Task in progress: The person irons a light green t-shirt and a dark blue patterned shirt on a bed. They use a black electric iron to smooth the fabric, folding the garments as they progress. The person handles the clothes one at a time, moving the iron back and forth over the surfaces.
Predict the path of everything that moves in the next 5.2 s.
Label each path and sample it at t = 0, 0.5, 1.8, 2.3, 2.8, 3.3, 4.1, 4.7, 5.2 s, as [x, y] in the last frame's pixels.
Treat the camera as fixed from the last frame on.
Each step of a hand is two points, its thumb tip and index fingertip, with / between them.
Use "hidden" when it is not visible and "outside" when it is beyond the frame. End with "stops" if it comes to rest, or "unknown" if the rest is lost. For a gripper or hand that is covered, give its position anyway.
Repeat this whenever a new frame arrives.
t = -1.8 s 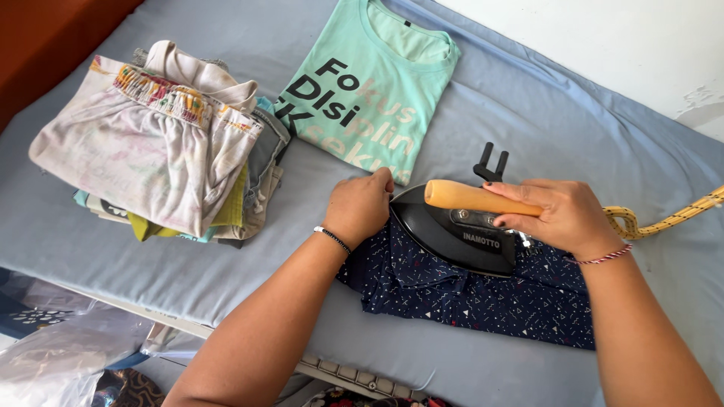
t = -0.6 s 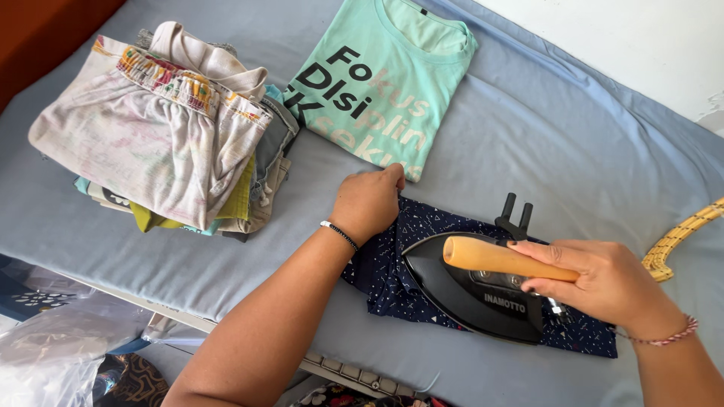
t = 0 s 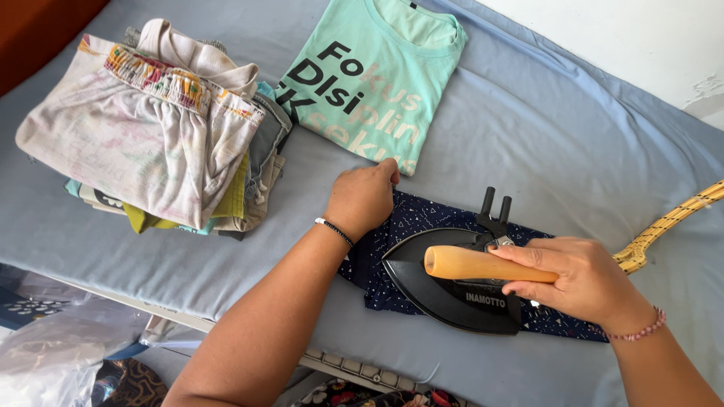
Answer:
black iron with wooden handle: [459, 279] [461, 264] [562, 299] [624, 312] [594, 300] [580, 307] [550, 297] [531, 264] [566, 313]
left hand: [387, 181]/[392, 181] [387, 181]/[392, 181] [439, 272]/[444, 216] stops
right hand: [502, 291]/[492, 243] [500, 272]/[495, 227] [596, 301]/[617, 264] [661, 313]/[686, 290] [633, 303]/[658, 274] [621, 319]/[634, 279] [589, 303]/[603, 269] [563, 261]/[579, 233] [603, 327]/[624, 291]

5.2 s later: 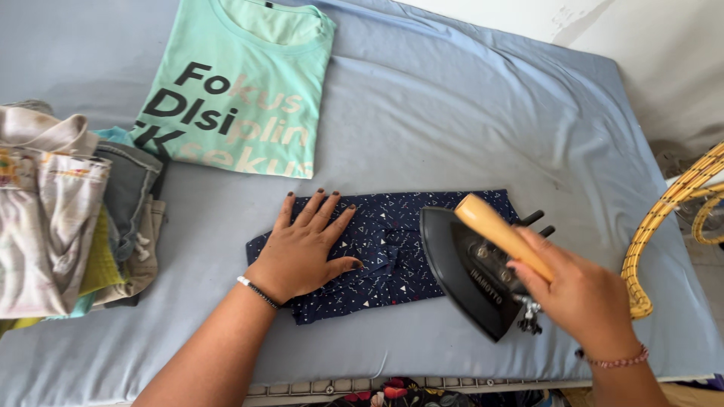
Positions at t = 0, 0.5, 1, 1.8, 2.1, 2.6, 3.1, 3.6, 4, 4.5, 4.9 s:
black iron with wooden handle: [480, 266] [529, 232] [491, 276] [491, 281] [482, 289] [532, 229] [463, 231] [438, 226] [534, 234] [589, 244] [589, 244]
right hand: [512, 268]/[521, 229] [562, 226]/[577, 203] [527, 282]/[538, 245] [527, 289]/[534, 248] [513, 296]/[526, 259] [564, 224]/[581, 200] [489, 224]/[496, 188] [464, 217]/[469, 180] [566, 231]/[584, 200] [570, 228]/[584, 216] [498, 227]/[519, 222]

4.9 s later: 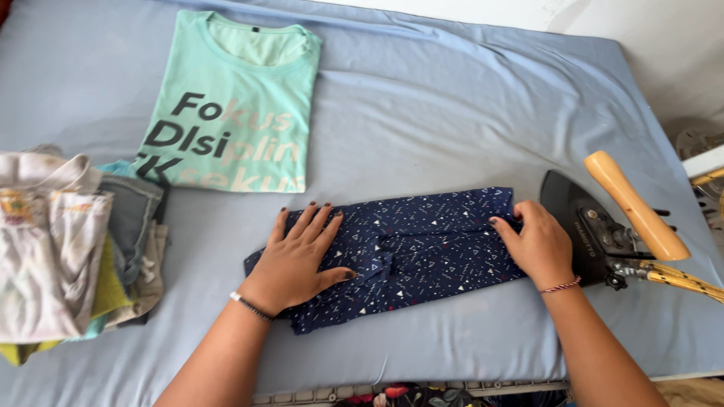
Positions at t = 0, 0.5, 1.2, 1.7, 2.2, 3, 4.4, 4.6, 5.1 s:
black iron with wooden handle: [593, 226] [593, 226] [593, 226] [593, 226] [593, 226] [593, 226] [593, 226] [583, 224] [533, 257]
dark blue patterned shirt: [390, 256] [413, 248] [345, 275] [338, 270] [358, 268] [462, 268] [453, 264] stops
left hand: [352, 274]/[335, 215] [351, 264]/[333, 210] [316, 209]/[304, 192] [303, 236]/[296, 190] [297, 237]/[274, 229] [465, 188]/[463, 175] [440, 265]/[440, 213] [444, 265]/[439, 205] [450, 270]/[434, 198]
right hand: [495, 222]/[516, 215] [531, 202]/[520, 184] [321, 236]/[316, 207] [363, 292]/[350, 235] [409, 222]/[411, 204] [520, 301]/[522, 280] [581, 195]/[610, 156] [599, 219]/[615, 174] [571, 258]/[561, 204]

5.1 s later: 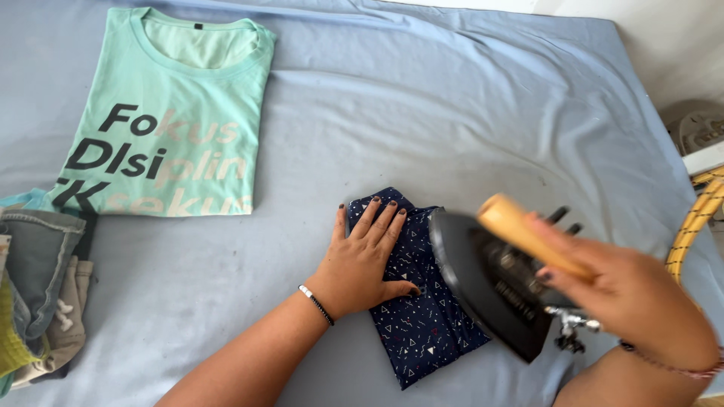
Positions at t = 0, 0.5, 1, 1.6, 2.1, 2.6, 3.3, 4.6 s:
black iron with wooden handle: [502, 278] [468, 271] [466, 265] [470, 268] [470, 260] [507, 280] [445, 365] [470, 337]
left hand: [417, 291]/[399, 213] [417, 289]/[398, 210] [419, 291]/[399, 213] [419, 292]/[400, 215] [414, 286]/[401, 211] [393, 238]/[394, 202] [391, 235]/[394, 200] [380, 225]/[381, 225]
right hand: [544, 278]/[532, 218] [491, 269]/[472, 210] [488, 260]/[476, 203] [493, 264]/[482, 208] [492, 256]/[485, 199] [551, 285]/[545, 226] [477, 382]/[452, 314] [540, 360]/[519, 288]

